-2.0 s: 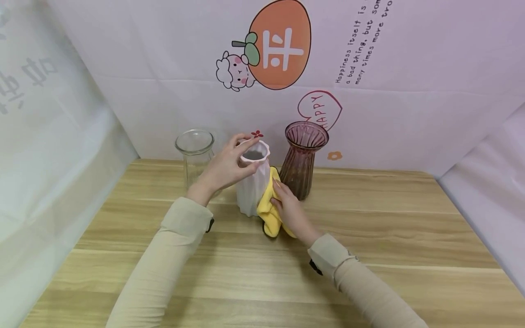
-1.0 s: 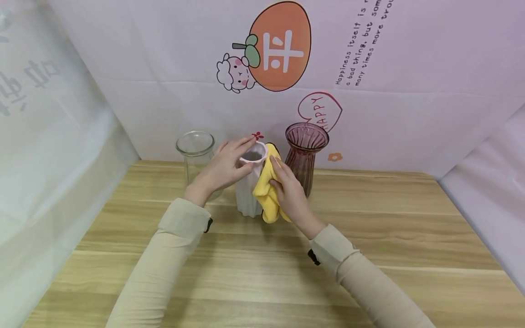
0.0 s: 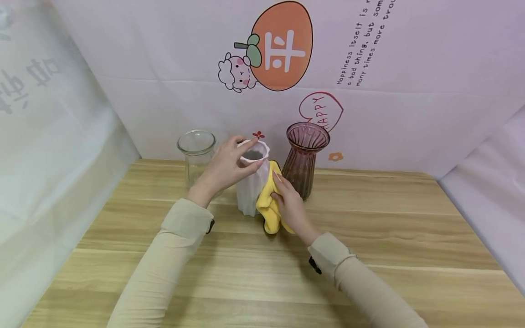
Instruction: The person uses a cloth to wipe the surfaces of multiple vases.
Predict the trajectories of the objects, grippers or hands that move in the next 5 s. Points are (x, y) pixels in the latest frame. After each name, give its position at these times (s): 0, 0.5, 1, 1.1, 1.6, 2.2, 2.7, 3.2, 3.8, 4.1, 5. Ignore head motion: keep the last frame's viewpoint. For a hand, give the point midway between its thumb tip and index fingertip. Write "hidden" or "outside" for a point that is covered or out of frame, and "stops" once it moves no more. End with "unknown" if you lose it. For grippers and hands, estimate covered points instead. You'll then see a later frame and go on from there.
yellow cloth: (270, 199) (267, 186) (269, 203) (269, 202) (269, 185) (267, 199) (269, 198) (268, 184) (269, 202) (268, 194) (268, 202)
right hand: (277, 182) (275, 171) (274, 189) (275, 189) (277, 170) (275, 184) (276, 182) (275, 169) (273, 187) (275, 178) (273, 188)

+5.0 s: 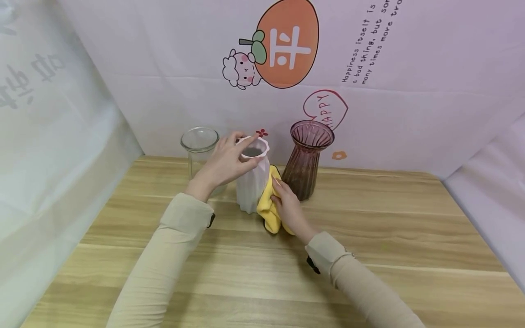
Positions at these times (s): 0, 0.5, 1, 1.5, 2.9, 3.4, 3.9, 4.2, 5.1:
yellow cloth: (271, 200) (268, 188) (267, 189) (269, 198) (269, 194) (267, 179) (268, 198) (268, 198) (267, 185)
right hand: (276, 186) (277, 171) (276, 174) (275, 183) (276, 177) (275, 163) (275, 182) (276, 182) (276, 170)

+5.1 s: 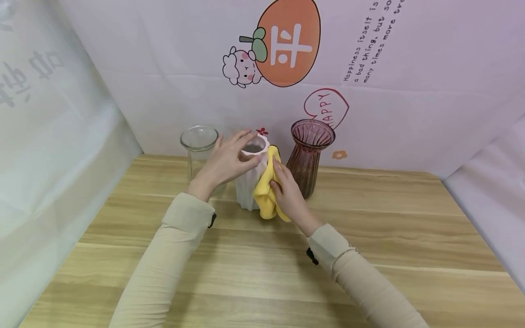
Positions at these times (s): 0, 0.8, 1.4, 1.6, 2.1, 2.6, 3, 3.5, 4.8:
yellow cloth: (267, 184) (270, 182) (269, 191) (270, 196) (268, 187) (267, 178) (267, 188) stops
right hand: (276, 170) (279, 167) (278, 176) (277, 182) (278, 171) (276, 163) (276, 176) stops

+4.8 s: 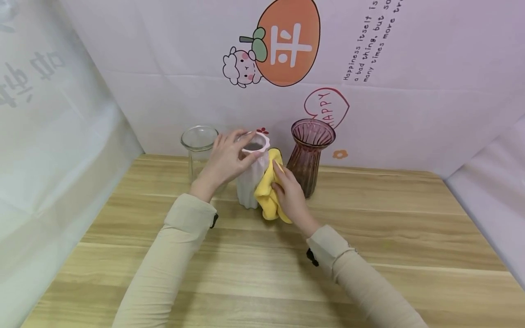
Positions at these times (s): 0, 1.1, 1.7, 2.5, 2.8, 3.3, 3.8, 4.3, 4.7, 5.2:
yellow cloth: (268, 186) (270, 194) (267, 175) (270, 193) (269, 181) (269, 177) (270, 193) (270, 179) (268, 174) (271, 192)

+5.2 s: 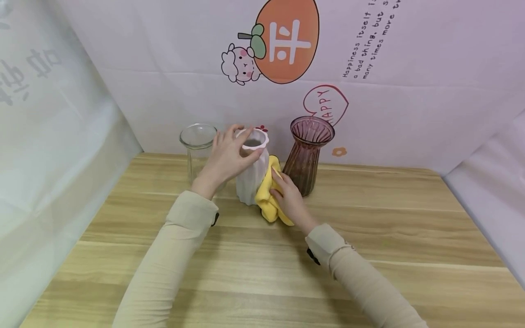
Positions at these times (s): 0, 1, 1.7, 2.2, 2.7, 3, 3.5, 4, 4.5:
yellow cloth: (270, 190) (268, 177) (270, 184) (269, 172) (272, 190) (271, 178) (270, 170) (272, 189) (270, 170)
right hand: (275, 179) (276, 166) (276, 172) (277, 160) (277, 177) (279, 166) (278, 160) (278, 177) (278, 159)

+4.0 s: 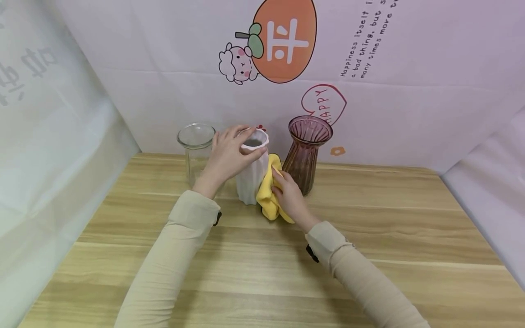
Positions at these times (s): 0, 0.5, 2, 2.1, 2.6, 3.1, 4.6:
yellow cloth: (271, 189) (268, 169) (268, 168) (268, 171) (270, 188) (272, 190) (335, 208)
left hand: (266, 139) (264, 140) (264, 140) (264, 141) (263, 141) (265, 138) (234, 129)
right hand: (276, 177) (276, 159) (277, 159) (275, 161) (276, 176) (278, 179) (341, 195)

